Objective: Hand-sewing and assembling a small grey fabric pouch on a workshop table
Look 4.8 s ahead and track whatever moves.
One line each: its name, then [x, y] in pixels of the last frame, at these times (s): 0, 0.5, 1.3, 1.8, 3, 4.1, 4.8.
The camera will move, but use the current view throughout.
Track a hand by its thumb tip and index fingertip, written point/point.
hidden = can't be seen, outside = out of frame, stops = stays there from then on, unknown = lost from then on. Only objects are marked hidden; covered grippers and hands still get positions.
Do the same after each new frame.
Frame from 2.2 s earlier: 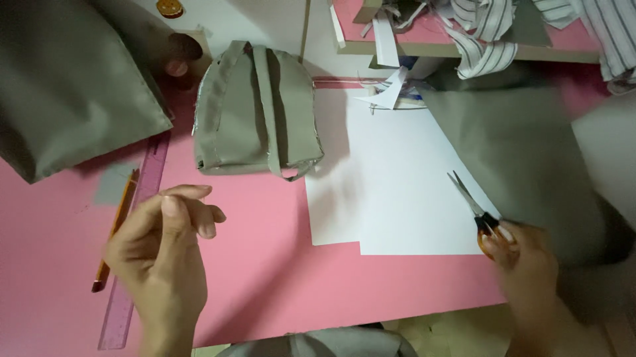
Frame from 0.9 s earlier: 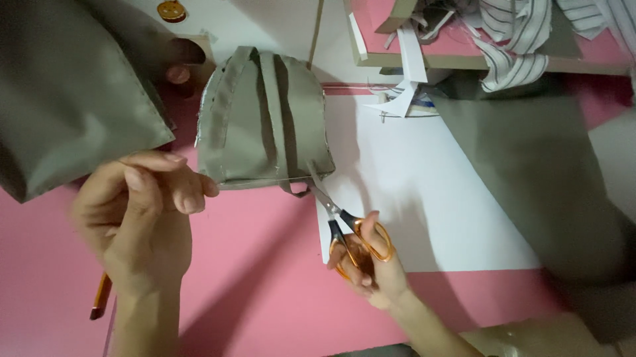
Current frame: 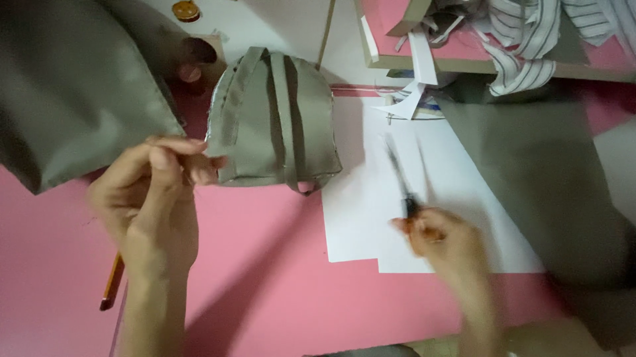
orange-handled scissors: [409, 201] [437, 193] [447, 206] stops
needle with thread: hidden hidden [300, 218] hidden [323, 209] [319, 199] hidden
left hand: [164, 154]/[197, 149] [270, 161]/[300, 160] [157, 112]/[188, 108] [323, 223]/[340, 230] [291, 166]/[306, 164] [249, 155]/[263, 158] [326, 225]/[332, 230]
right hand: [408, 230]/[402, 230] [425, 219]/[429, 200] [359, 230]/[368, 249] [361, 178]/[354, 178] [320, 226]/[327, 221] [338, 222]/[370, 232] [348, 209]/[336, 196]

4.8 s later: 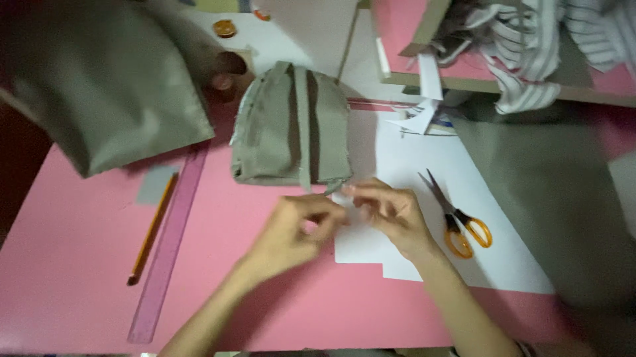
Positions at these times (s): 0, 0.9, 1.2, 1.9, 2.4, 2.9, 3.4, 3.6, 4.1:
orange-handled scissors: [453, 215] [453, 215] [453, 215] [453, 215] [457, 217] [460, 205] [354, 226] [354, 218] [355, 220]
small grey fabric rectangle: [156, 184] [156, 184] [166, 177] [303, 167] [276, 149] [260, 135] [305, 143] [313, 155] [311, 157]
left hand: [336, 218]/[342, 223] [139, 186]/[119, 185] [144, 190]/[134, 196] [298, 157]/[294, 148] [268, 147]/[262, 138] [269, 151]/[265, 147] [313, 170]/[303, 181] [322, 179]/[316, 186] [319, 178]/[312, 192]
right hand: [358, 206]/[348, 195] [351, 249]/[357, 246] [349, 225]/[353, 226] [429, 193]/[439, 186] [465, 247]/[495, 244] [475, 237]/[472, 228] [358, 245]/[365, 232] [354, 248]/[348, 229] [354, 252]/[342, 231]

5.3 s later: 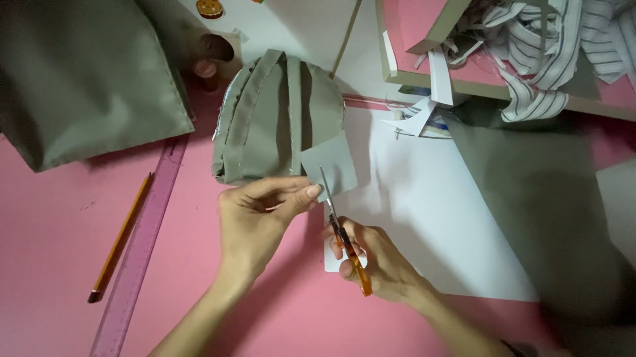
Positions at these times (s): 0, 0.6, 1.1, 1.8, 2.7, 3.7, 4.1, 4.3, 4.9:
orange-handled scissors: [343, 234] [343, 234] [342, 233] [339, 229] [339, 230] [338, 230] [331, 231] [298, 243] [198, 275]
small grey fabric rectangle: [329, 168] [329, 167] [329, 167] [320, 158] [324, 172] [324, 182] [315, 186] [272, 200] [177, 232]
left hand: [316, 189]/[311, 181] [317, 192]/[313, 182] [317, 191]/[312, 181] [310, 186]/[305, 175] [308, 180]/[313, 186] [307, 179]/[310, 193] [294, 178]/[300, 197] [251, 193]/[260, 210] [139, 236]/[144, 243]
right hand: [340, 235]/[327, 243] [338, 260]/[329, 245] [334, 259]/[330, 246] [344, 258]/[343, 260] [347, 262]/[347, 271] [340, 263]/[344, 270] [337, 266]/[339, 272] [305, 277]/[310, 285] [198, 300]/[218, 307]

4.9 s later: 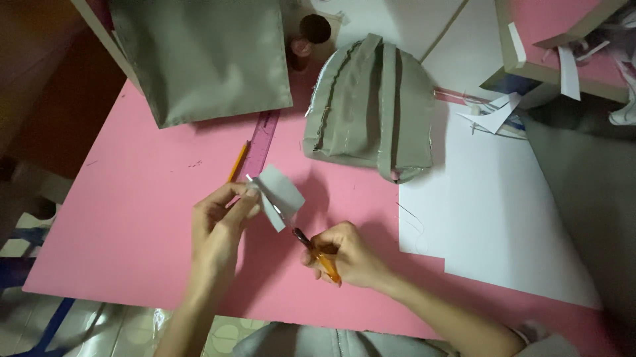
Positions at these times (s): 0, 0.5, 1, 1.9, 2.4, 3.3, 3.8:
orange-handled scissors: [300, 235] [309, 228] [514, 218] stops
narrow grey fabric strip: hidden [251, 187] [361, 199] [479, 183] [462, 189] [454, 179] [450, 177]
left hand: [260, 193]/[264, 200] [253, 191]/[252, 193] [342, 201]/[353, 194] [465, 209]/[465, 201] [457, 199]/[459, 189] [451, 180]/[456, 173] [450, 186]/[453, 175]
right hand: [297, 258]/[313, 266] [311, 257]/[330, 263] [524, 242]/[519, 237] [494, 178]/[499, 177] [470, 184]/[459, 179] [443, 189]/[442, 183] [450, 185]/[450, 181]

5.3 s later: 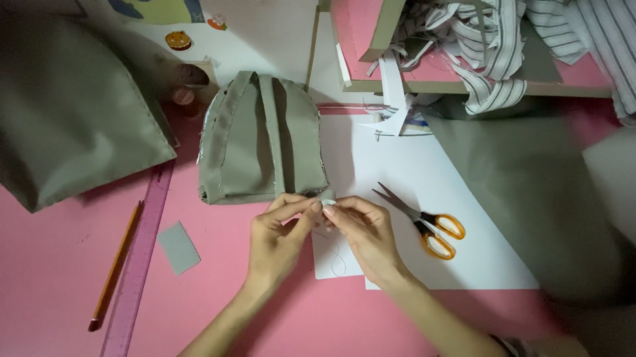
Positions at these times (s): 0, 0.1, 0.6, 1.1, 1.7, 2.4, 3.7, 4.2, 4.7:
small grey fabric pouch with straps: [261, 139] [261, 139] [261, 139] [261, 139] [258, 141] [214, 151] [291, 164] [306, 175] [306, 175]
narrow grey fabric strip: [327, 199] [329, 198] [320, 204] [320, 204] [234, 165] [249, 93] [235, 88] [300, 98] [295, 112]
left hand: [318, 208]/[322, 200] [321, 209]/[323, 201] [314, 217]/[314, 212] [316, 216]/[315, 215] [238, 175]/[239, 175] [270, 114]/[277, 109] [231, 113]/[228, 115] [294, 109]/[293, 113] [289, 123]/[288, 119]
right hand: [327, 209]/[324, 210] [327, 209]/[326, 211] [324, 219]/[328, 218] [324, 215]/[326, 211] [307, 154]/[317, 149] [271, 225]/[267, 241] [355, 169]/[379, 158] [367, 183]/[387, 155] [313, 128]/[299, 83]

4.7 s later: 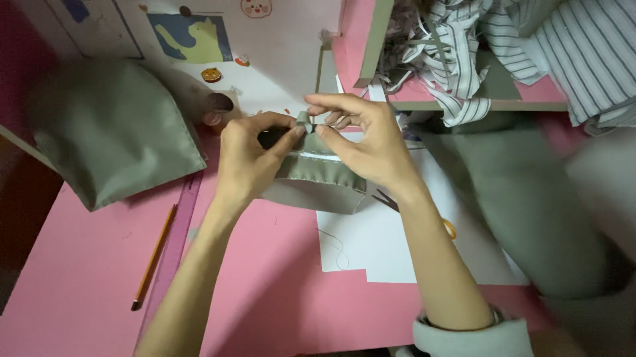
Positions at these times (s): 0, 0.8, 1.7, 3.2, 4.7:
narrow grey fabric strip: [304, 122] [299, 117] [307, 118] [300, 119] [298, 135]
left hand: [300, 131]/[299, 128] [300, 131]/[300, 130] [297, 136]/[300, 131] [289, 130]/[283, 161] [293, 149]/[297, 140]
right hand: [317, 133]/[307, 101] [318, 124]/[314, 102] [320, 120]/[316, 116] [323, 115]/[317, 112] [305, 136]/[304, 132]

